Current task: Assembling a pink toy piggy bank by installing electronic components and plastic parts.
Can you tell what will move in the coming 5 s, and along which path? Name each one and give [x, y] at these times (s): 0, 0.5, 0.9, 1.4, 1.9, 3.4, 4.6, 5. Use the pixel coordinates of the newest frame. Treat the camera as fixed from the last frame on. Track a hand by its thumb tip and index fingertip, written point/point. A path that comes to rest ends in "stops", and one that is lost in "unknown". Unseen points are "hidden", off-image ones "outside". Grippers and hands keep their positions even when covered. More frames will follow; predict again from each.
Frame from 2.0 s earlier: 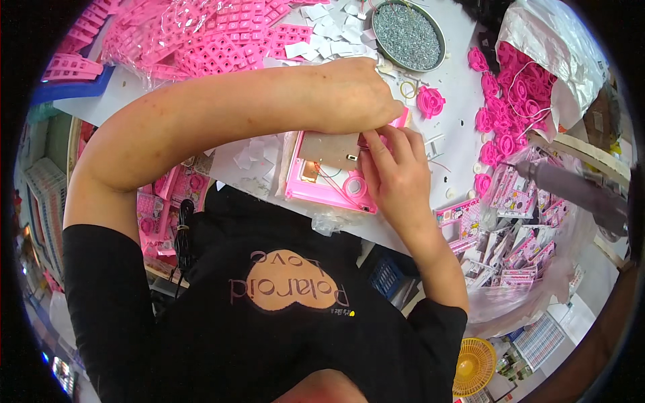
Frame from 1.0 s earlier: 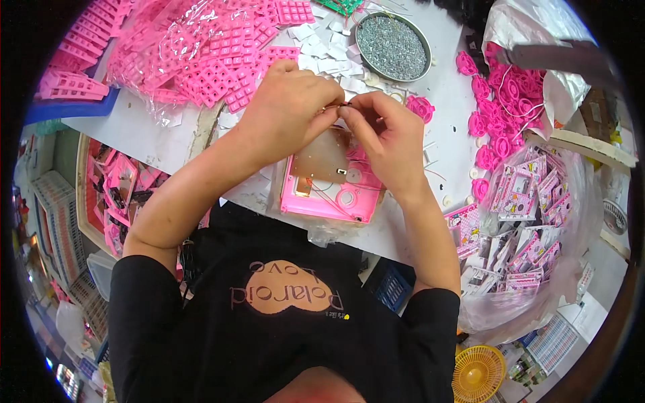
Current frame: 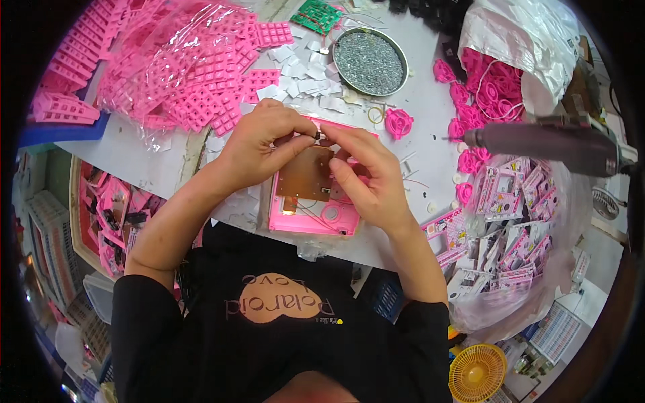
black plastic mechanism: hidden hidden hidden [335, 174] [330, 171] [316, 178] [321, 170] [321, 170]
gray electric screwdriver: [544, 144] [544, 144] [544, 144] [544, 144] [544, 144] [544, 144] [507, 53] [486, 247]
left hand: [304, 141]/[309, 135] [302, 151]/[308, 144] [298, 146]/[303, 140] [298, 143]/[299, 138] [304, 151]/[306, 143] [310, 162]/[303, 156] [376, 68]/[371, 69] [317, 189]/[316, 185]
right hand: [335, 164]/[326, 131] [392, 81]/[387, 52] [439, 58]/[463, 41] [332, 152]/[364, 138] [344, 192]/[340, 156] [332, 192]/[323, 165] [505, 49]/[494, 8] [430, 270]/[448, 209]

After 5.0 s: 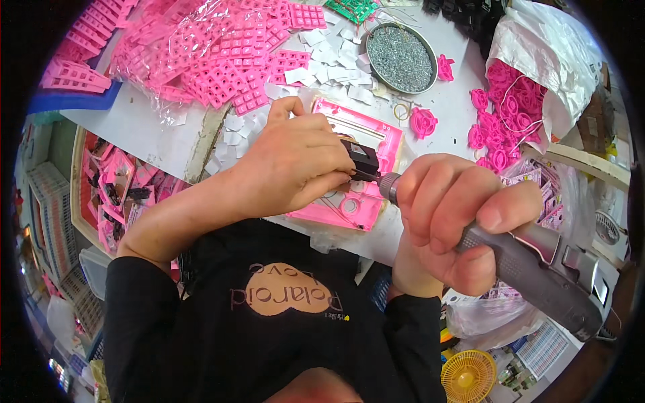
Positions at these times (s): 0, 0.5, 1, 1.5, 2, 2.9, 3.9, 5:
black plastic mechanism: [357, 161] [338, 161] [339, 161] [338, 162] [348, 162] [357, 128] [367, 129] [367, 129]
gray electric screwdriver: [514, 257] [502, 237] [479, 215] [462, 233] [558, 147] [558, 147] [544, 90] [543, 215]
left hand: [341, 179]/[341, 175] [322, 182]/[328, 144] [321, 180]/[330, 145] [321, 180]/[335, 146] [319, 179]/[330, 150] [329, 175]/[343, 118] [390, 50]/[391, 48] [372, 164]/[370, 159]
right hand: [470, 275]/[496, 218] [442, 235]/[468, 183] [390, 203]/[412, 158] [348, 190]/[371, 167] [378, 191]/[417, 84] [371, 139]/[380, 115] [587, 123]/[569, 63] [506, 202]/[519, 146]

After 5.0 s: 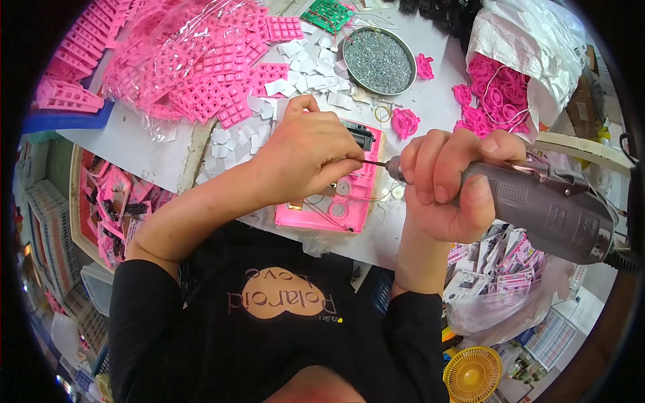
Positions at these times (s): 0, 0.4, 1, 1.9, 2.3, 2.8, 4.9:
gray electric screwdriver: [519, 199] [508, 164] [478, 126] [520, 177] [495, 147] [466, 129] [518, 74]
left hand: [354, 167]/[351, 162] [347, 148]/[352, 126] [341, 148]/[349, 126] [357, 139]/[359, 134] [343, 145]/[347, 123] [338, 148]/[346, 127] [127, 13]/[123, 13]
right hand: [477, 191]/[489, 133] [448, 125]/[463, 97] [389, 105]/[404, 92] [459, 143]/[472, 110] [424, 114]/[439, 99] [374, 107]/[395, 102] [388, 201]/[392, 186]

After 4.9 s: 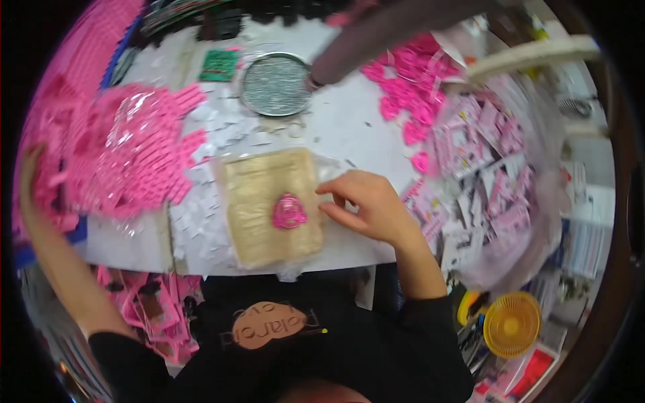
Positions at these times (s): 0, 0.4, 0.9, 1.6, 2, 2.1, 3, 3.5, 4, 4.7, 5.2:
pink front panel housing: hidden [150, 166] [237, 194] [250, 197] [273, 180] [273, 179] [266, 191] [261, 195] [238, 203] [235, 202] [250, 191]
Hello Kitty printed card: hidden hidden [469, 143] [247, 206] [239, 211] [238, 211] [234, 213] [230, 218] [236, 217] [232, 217] [218, 211]
left hand: [62, 130]/[59, 131] [132, 218]/[124, 185] [214, 198]/[202, 150] [208, 218]/[205, 180] [252, 230]/[185, 175] [252, 231]/[185, 175] [247, 231]/[179, 178] [247, 232]/[174, 187] [176, 184]/[195, 182] [178, 183]/[195, 176] [243, 214]/[153, 146]
right hand: [335, 208]/[333, 194] [452, 144]/[468, 130] [462, 154]/[474, 137] [278, 233]/[296, 165] [263, 237]/[262, 179] [262, 237]/[261, 182] [257, 242]/[259, 188] [260, 264]/[256, 187] [285, 262]/[271, 208] [288, 248]/[277, 223] [249, 244]/[257, 199]

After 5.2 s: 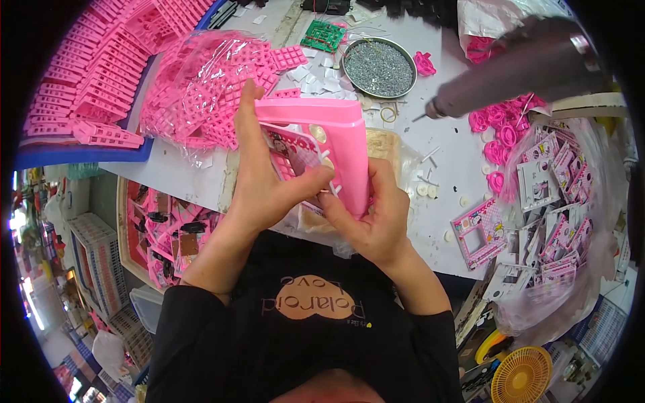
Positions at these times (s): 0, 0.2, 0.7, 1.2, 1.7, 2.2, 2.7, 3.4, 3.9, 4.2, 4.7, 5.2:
pink front panel housing: [338, 151] [333, 158] [331, 158] [336, 156] [379, 123] [351, 193] [349, 177] [350, 172] [350, 172] [354, 174] [355, 173] [347, 175]
Hello Kitty printed card: [300, 161] [298, 166] [308, 174] [325, 170] [369, 133] hidden hidden hidden hidden hidden hidden hidden
small white plastic disc: hidden hidden hidden hidden hidden hidden hidden [468, 190] [361, 222] [372, 189] [362, 190] [363, 189]
left hand: [324, 171]/[249, 87] [324, 177]/[259, 87] [324, 154]/[286, 101] [261, 94]/[289, 109] [288, 128]/[303, 143] [300, 187]/[323, 171] [310, 174]/[330, 152] [340, 212]/[361, 187] [359, 236]/[349, 239] [342, 206]/[351, 183] [339, 210]/[348, 186] [374, 76]/[369, 75]
right hand: [321, 202]/[342, 162] [320, 202]/[340, 162] [326, 194]/[344, 172] [362, 185]/[374, 169] [412, 156]/[419, 121] [407, 214]/[388, 189] [389, 208]/[382, 175] [458, 188]/[460, 184] [367, 230]/[373, 220] [380, 193]/[383, 187] [370, 189]/[378, 185] [452, 158]/[464, 162]

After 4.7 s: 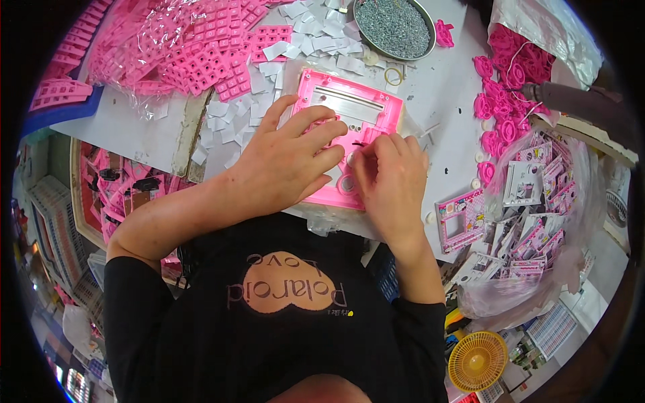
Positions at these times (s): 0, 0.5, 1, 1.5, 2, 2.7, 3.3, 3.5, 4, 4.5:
gray electric screwdriver: [579, 103] [579, 103] [561, 75] [549, 237] [533, 262] [462, 226] [569, 158] [576, 164] [613, 108] [613, 108]
pink keypad button grid: [270, 42] [270, 42] [270, 42] [270, 42] [270, 42] [270, 42] [269, 45] [265, 60] [308, 174] [314, 135]
left hand: [320, 178]/[335, 152] [384, 31]/[377, 29] [410, 33]/[400, 31] [354, 169]/[367, 165] [351, 185]/[353, 180] [335, 174]/[340, 160] [261, 43]/[265, 29] [245, 67]/[240, 61] [284, 181]/[299, 152] [243, 129]/[252, 90]
right hand: [358, 158]/[369, 155] [469, 150]/[482, 158] [535, 64]/[529, 12] [492, 257]/[538, 171] [464, 278]/[495, 210] [353, 177]/[374, 159] [517, 124]/[536, 92] [526, 137]/[577, 158] [321, 180]/[323, 170] [327, 128]/[340, 114]

